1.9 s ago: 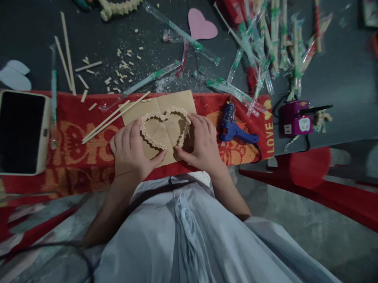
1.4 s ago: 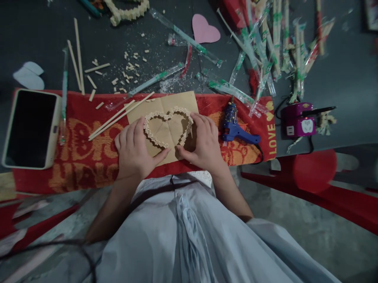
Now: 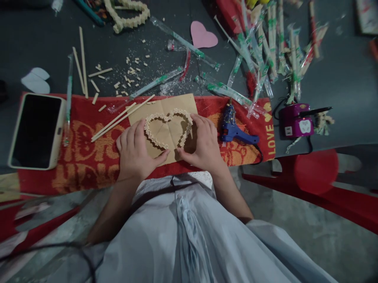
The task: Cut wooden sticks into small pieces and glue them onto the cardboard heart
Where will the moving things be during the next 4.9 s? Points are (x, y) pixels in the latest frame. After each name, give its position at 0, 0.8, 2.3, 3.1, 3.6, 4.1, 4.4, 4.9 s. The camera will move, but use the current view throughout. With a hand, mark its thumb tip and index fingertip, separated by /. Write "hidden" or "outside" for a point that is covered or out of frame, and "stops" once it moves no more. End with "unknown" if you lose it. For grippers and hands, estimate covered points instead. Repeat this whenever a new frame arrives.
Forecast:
blue hot glue gun: (233, 130) (233, 130) (233, 130) (231, 130) (232, 127) (298, 115) (298, 123) (296, 127)
small cut wooden piece: hidden hidden hidden (138, 106) (171, 146) (193, 148) (202, 146) hidden
clear and green chopstick wrapper: (234, 96) (234, 96) (234, 96) (234, 96) (234, 96) (234, 96) (234, 96) (250, 103)
left hand: (166, 150)/(145, 119) (138, 142)/(141, 130) (129, 80)/(128, 82) (136, 111)/(137, 104) (173, 155)/(170, 144) (193, 153)/(192, 146) (202, 150)/(202, 146) (237, 110)/(236, 111)
right hand: (176, 149)/(189, 116) (202, 134)/(200, 123) (196, 136)/(192, 125) (246, 145)/(247, 129) (240, 139)/(238, 124) (294, 127)/(279, 129) (295, 128)/(280, 133) (295, 136)/(280, 137)

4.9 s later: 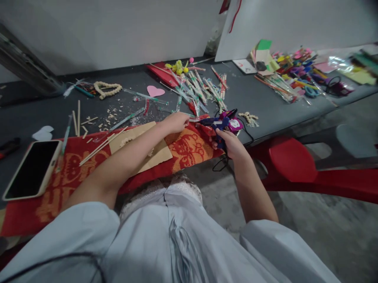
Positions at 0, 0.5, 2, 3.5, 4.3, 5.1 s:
blue hot glue gun: (216, 125) (258, 120) (139, 156) (137, 166) (134, 169) (133, 171)
small cut wooden piece: hidden hidden (93, 180) (96, 174) (100, 178) (100, 178)
clear and green chopstick wrapper: (194, 119) (195, 119) (177, 119) stops
left hand: (186, 125)/(187, 126) (188, 119)/(189, 120) (89, 180)/(92, 179) (95, 175)/(94, 175) (96, 177)/(87, 180) (97, 179)/(87, 182)
right hand: (214, 129)/(214, 133) (251, 130)/(250, 131) (134, 170)/(136, 171) (132, 179)/(135, 184) (129, 182)/(137, 190) (128, 185)/(137, 193)

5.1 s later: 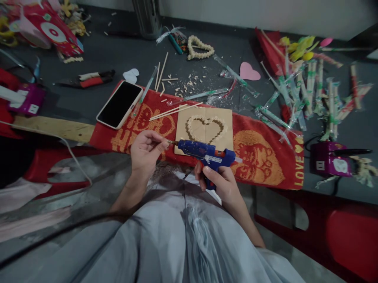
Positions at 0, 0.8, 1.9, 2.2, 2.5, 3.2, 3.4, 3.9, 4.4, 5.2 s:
blue hot glue gun: (207, 154) (207, 153) (207, 153) (207, 153) (208, 152) (237, 146) (257, 131) (251, 125) (241, 126) (241, 126)
small cut wooden piece: (171, 142) (171, 141) (171, 141) (171, 142) (171, 140) (171, 140) (175, 138) (179, 125) stops
left hand: (169, 141)/(159, 139) (170, 140)/(160, 137) (170, 140)/(159, 138) (169, 140)/(158, 137) (170, 141)/(160, 138) (171, 137)/(159, 134) (175, 135)/(164, 131) (181, 123)/(172, 119) (180, 123)/(172, 120) (180, 125)/(173, 122)
right hand: (202, 167)/(199, 176) (203, 166)/(201, 177) (202, 166)/(201, 177) (202, 166)/(201, 177) (203, 165)/(201, 176) (226, 161)/(220, 161) (246, 147)/(252, 136) (251, 122)/(252, 114) (195, 88)/(191, 92) (193, 88)/(191, 89)

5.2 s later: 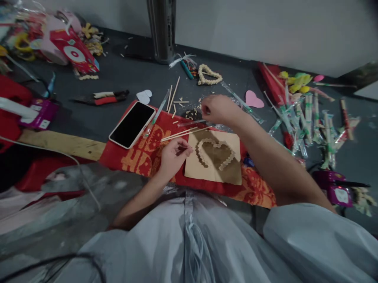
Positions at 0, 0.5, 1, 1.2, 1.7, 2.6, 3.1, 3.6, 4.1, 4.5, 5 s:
small cut wooden piece: (192, 149) (192, 150) (190, 151) (192, 154) (193, 156) (195, 158) (197, 160) (197, 159) (198, 160) (199, 162) (200, 158)
small cut wooden piece: hidden (205, 130) (203, 154) (201, 156) (198, 158) (199, 159) (199, 160) (200, 160) (203, 162) (204, 163) (204, 160)
left hand: (195, 151)/(187, 147) (193, 150)/(187, 147) (192, 151)/(182, 148) (193, 155)/(184, 151) (190, 158)/(189, 155) (194, 157)/(188, 154) (202, 161)/(189, 153) (204, 160)/(190, 151) (193, 163)/(196, 160) (192, 164)/(199, 164) (195, 160)/(196, 158)
right hand: (206, 113)/(204, 113) (211, 131)/(205, 134) (207, 158)/(205, 156) (201, 159)/(205, 150) (199, 160)/(203, 152) (200, 159)/(201, 150) (201, 159)/(196, 158) (200, 159)/(196, 159) (204, 162)/(203, 163) (206, 163)/(204, 166) (207, 159)/(204, 160)

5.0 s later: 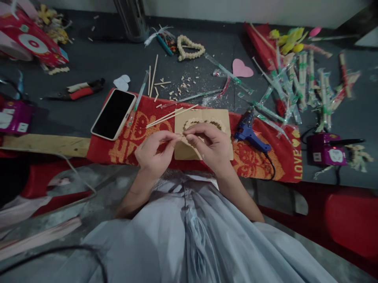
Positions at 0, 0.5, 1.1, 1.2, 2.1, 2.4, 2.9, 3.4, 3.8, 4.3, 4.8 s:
small cut wooden piece: (180, 137) (169, 134) (177, 133) (177, 133) (180, 139) (181, 142) (180, 145) (181, 145) (181, 145) (182, 145) (185, 149)
small cut wooden piece: (183, 137) hidden hidden hidden (183, 140) (184, 143) hidden hidden hidden (186, 146) (188, 150)
left hand: (176, 140)/(175, 137) (167, 135)/(167, 133) (177, 135)/(177, 133) (177, 136)/(176, 135) (179, 141)/(179, 140) (183, 143)/(179, 141) (178, 148)/(177, 144) (181, 147)/(179, 145) (181, 146)/(181, 146) (185, 145)/(180, 145) (189, 151)/(183, 149)
right hand: (185, 136)/(184, 138) (209, 129)/(208, 129) (204, 138)/(203, 140) (204, 138)/(203, 140) (185, 141)/(182, 140) (185, 143)/(181, 143) (195, 143)/(191, 144) (197, 146)/(193, 146) (197, 146)/(193, 147) (186, 151)/(183, 144) (189, 154)/(181, 149)

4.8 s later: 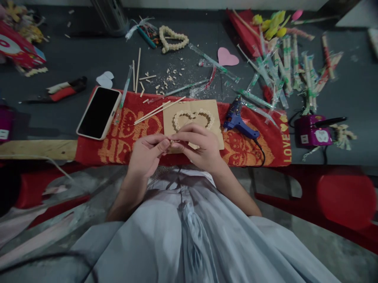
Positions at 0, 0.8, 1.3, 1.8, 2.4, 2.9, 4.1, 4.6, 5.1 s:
small cut wooden piece: (170, 141) (174, 142) (175, 149) (175, 150) (176, 149) (175, 151) (176, 152) (174, 144) (176, 139)
small cut wooden piece: (172, 141) (178, 142) (177, 147) (177, 151) (180, 151) (180, 152) hidden hidden hidden
left hand: (173, 142)/(169, 141) (175, 142)/(172, 143) (180, 149)/(175, 149) (179, 151)/(172, 150) (178, 151)/(173, 150) (179, 151)/(173, 151) (180, 155)/(176, 155) (179, 147)/(172, 144) (182, 141)/(174, 139)
right hand: (174, 145)/(166, 141) (179, 143)/(177, 142) (175, 149)/(175, 149) (179, 150)/(174, 151) (181, 149)/(180, 152) (182, 149)/(180, 153) (181, 155)/(177, 153) (228, 131)/(233, 118) (238, 125)/(243, 117)

